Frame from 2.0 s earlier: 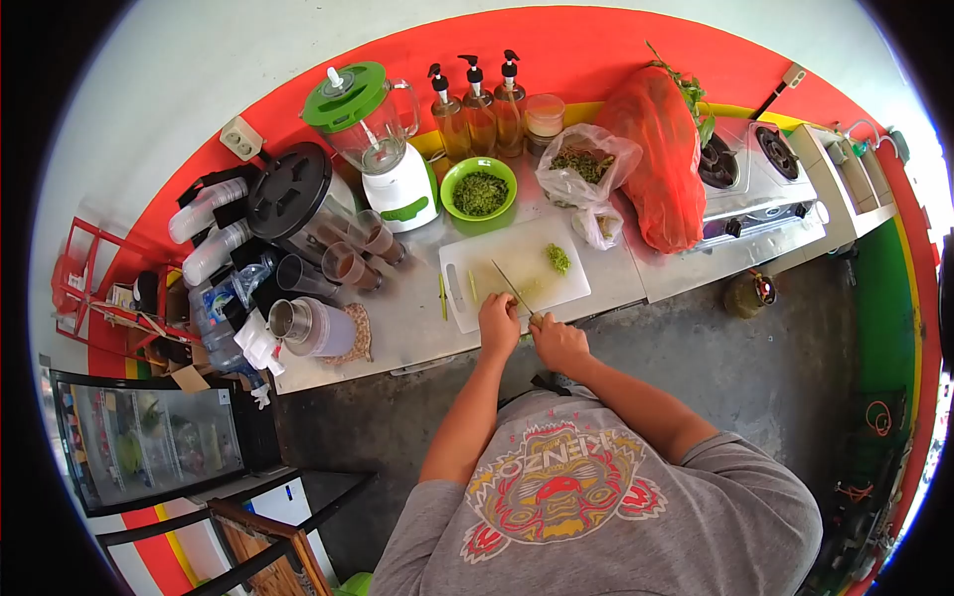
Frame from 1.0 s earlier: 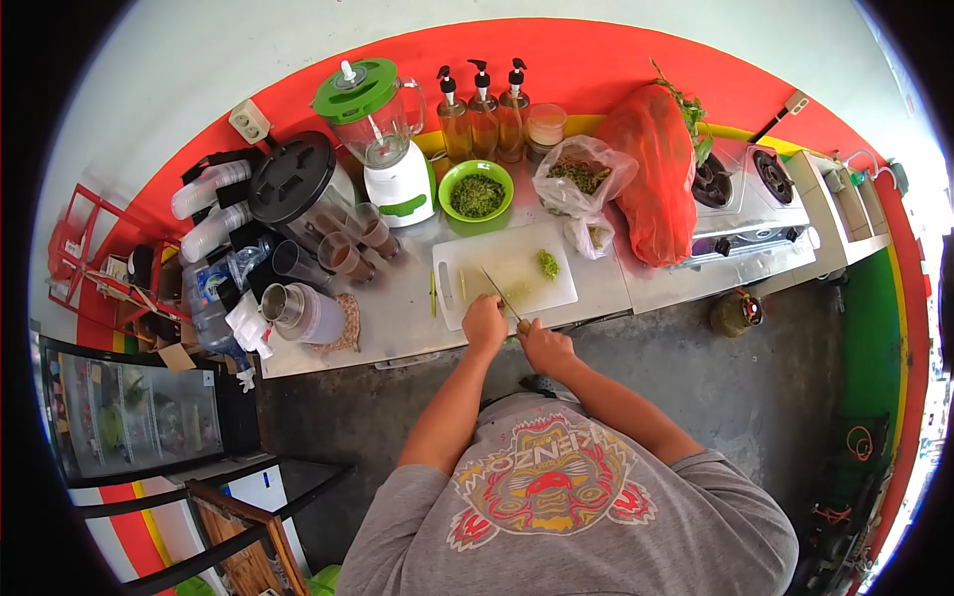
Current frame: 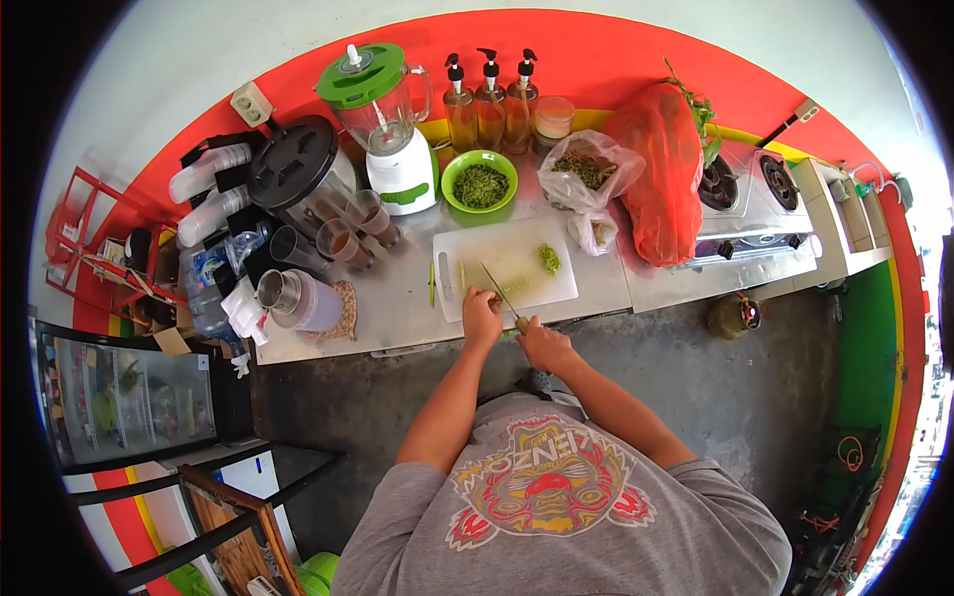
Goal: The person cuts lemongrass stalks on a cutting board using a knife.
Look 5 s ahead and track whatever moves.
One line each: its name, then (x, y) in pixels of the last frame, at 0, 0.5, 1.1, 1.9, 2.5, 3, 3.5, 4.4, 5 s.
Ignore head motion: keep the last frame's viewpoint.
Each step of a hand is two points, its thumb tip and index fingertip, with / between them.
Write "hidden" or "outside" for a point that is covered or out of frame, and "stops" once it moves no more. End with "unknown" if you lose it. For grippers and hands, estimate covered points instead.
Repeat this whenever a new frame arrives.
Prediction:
kitchen knife: (505, 298) (504, 301) (499, 293) (547, 279) (560, 284) (533, 282) (529, 285) stops
pale lemongrass strip: (462, 277) (462, 277) (462, 277) (462, 277) (473, 269) (516, 285) stops
left hand: (496, 304)/(497, 300) (494, 305)/(495, 300) (493, 304)/(493, 303) (481, 305)/(479, 304) (471, 281)/(470, 271) (514, 293)/(517, 291) stops
right hand: (517, 339)/(535, 328) (525, 348)/(536, 336) (520, 340)/(533, 323) (553, 326)/(568, 314) (571, 325)/(585, 326) (548, 322)/(563, 314) (555, 329)/(560, 316) stops

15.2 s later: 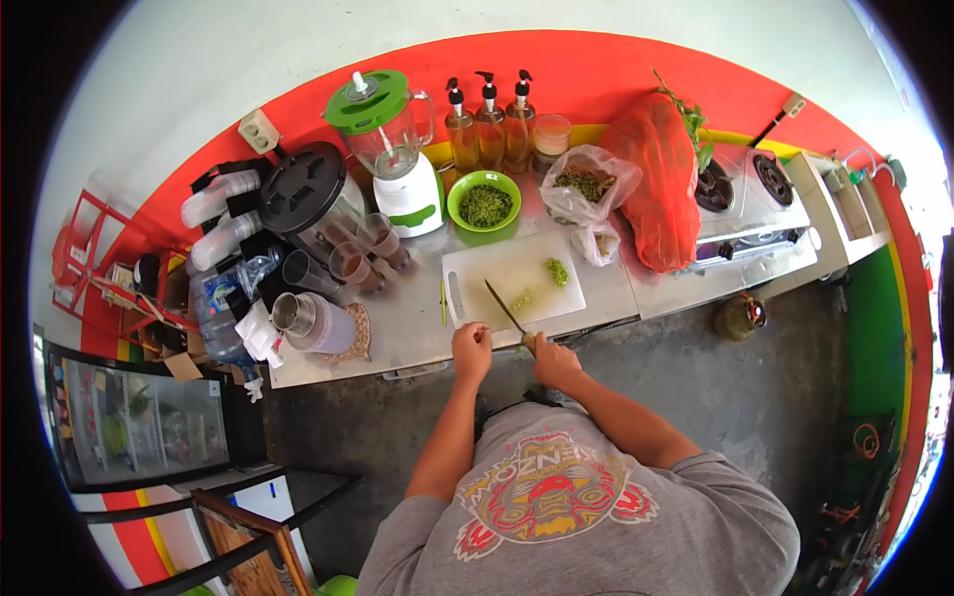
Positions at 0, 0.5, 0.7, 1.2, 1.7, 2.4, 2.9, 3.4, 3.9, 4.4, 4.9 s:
kitchen knife: (510, 316) (552, 287) (536, 293) (523, 317) (560, 290) (538, 275) (524, 270) (529, 271) (533, 266) (541, 271) (541, 259)
green lemongrass stalk: (443, 302) (443, 302) (443, 302) (441, 300) (440, 308) (489, 271) (493, 262) (504, 276) (515, 273) (520, 265) (532, 272)
left hand: (486, 331)/(486, 329) (476, 339)/(475, 337) (451, 326)/(447, 324) (440, 320)/(436, 315) (440, 325)/(438, 320) (502, 285)/(505, 278) (510, 277)/(514, 269) (523, 287)/(528, 281) (527, 276)/(535, 275) (525, 264)/(530, 265) (525, 261)/(532, 260)
right hand: (537, 360)/(544, 343) (564, 338)/(575, 319) (542, 348)/(556, 332) (538, 368)/(549, 349) (577, 340)/(586, 322) (548, 325)/(549, 318) (543, 307)/(541, 320) (547, 310)/(545, 323) (550, 306)/(547, 320) (555, 312)/(554, 322) (559, 301)/(557, 313)

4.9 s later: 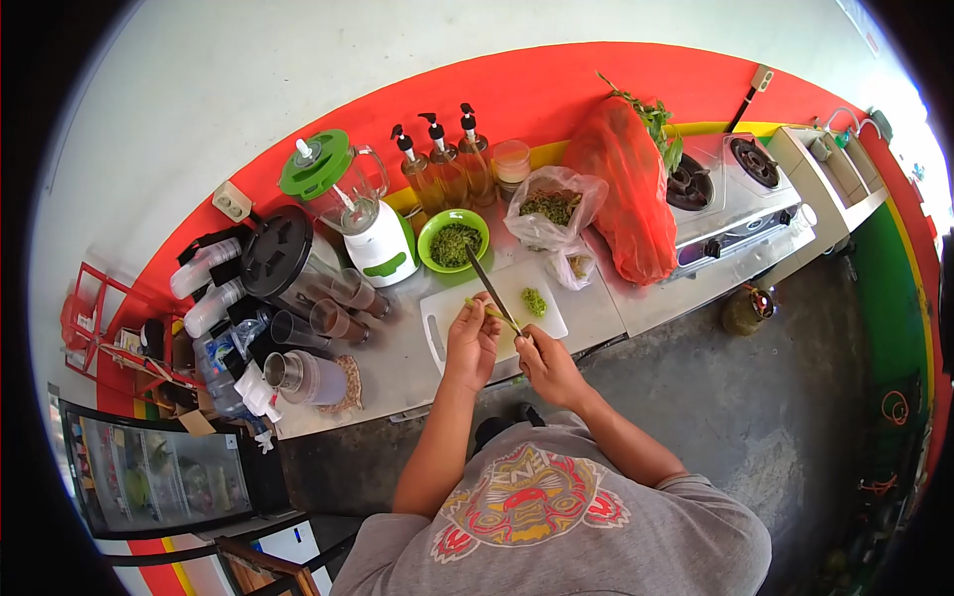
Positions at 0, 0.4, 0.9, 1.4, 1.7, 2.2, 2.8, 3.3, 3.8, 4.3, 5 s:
kitchen knife: (496, 298) (490, 321) (491, 318) (488, 333) (478, 324) (474, 316) (516, 288) (499, 316) (482, 318) (478, 335) (479, 331)
green lemongrass stalk: (490, 311) (483, 314) (492, 317) (484, 326) (485, 331) (491, 312) (480, 332) (462, 338) (455, 311) stops
left hand: (480, 302)/(488, 299) (467, 297)/(473, 292) (478, 301)/(490, 300) (461, 301)/(470, 301) (464, 311)/(475, 307) (491, 331)/(493, 335) (478, 348)/(481, 351) (473, 348)/(470, 348) (467, 322)/(469, 320) (466, 322)/(467, 314) (462, 320)/(471, 320)
right hand: (519, 339)/(521, 350) (512, 356)/(518, 352) (515, 353)/(524, 348) (511, 366)/(519, 363) (503, 360)/(511, 355) (509, 353)/(517, 338) (530, 317)/(538, 317) (519, 341)/(528, 337) (506, 343)/(511, 350) (500, 353)/(507, 362) (501, 352)/(506, 365)

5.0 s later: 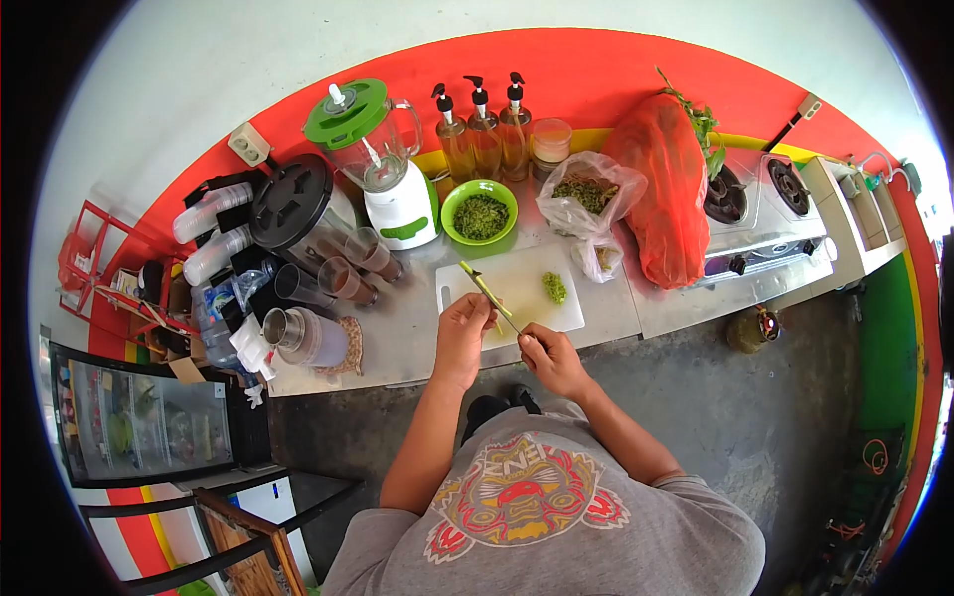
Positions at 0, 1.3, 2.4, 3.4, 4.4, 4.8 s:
kitchen knife: (501, 313) (504, 306) (512, 295) (497, 309) (517, 318) (524, 315)
green lemongrass stalk: (481, 288) (510, 303) (531, 314) (517, 315) (475, 318) (478, 318)
left hand: (487, 300)/(496, 301) (515, 318)/(520, 309) (522, 328)/(529, 321) (507, 324)/(509, 327) (464, 326)/(457, 327) (506, 330)/(500, 334)
right hand: (522, 338)/(524, 351) (529, 335)/(529, 329) (536, 334)/(542, 295) (526, 343)/(537, 309) (538, 342)/(542, 331) (544, 343)/(546, 332)

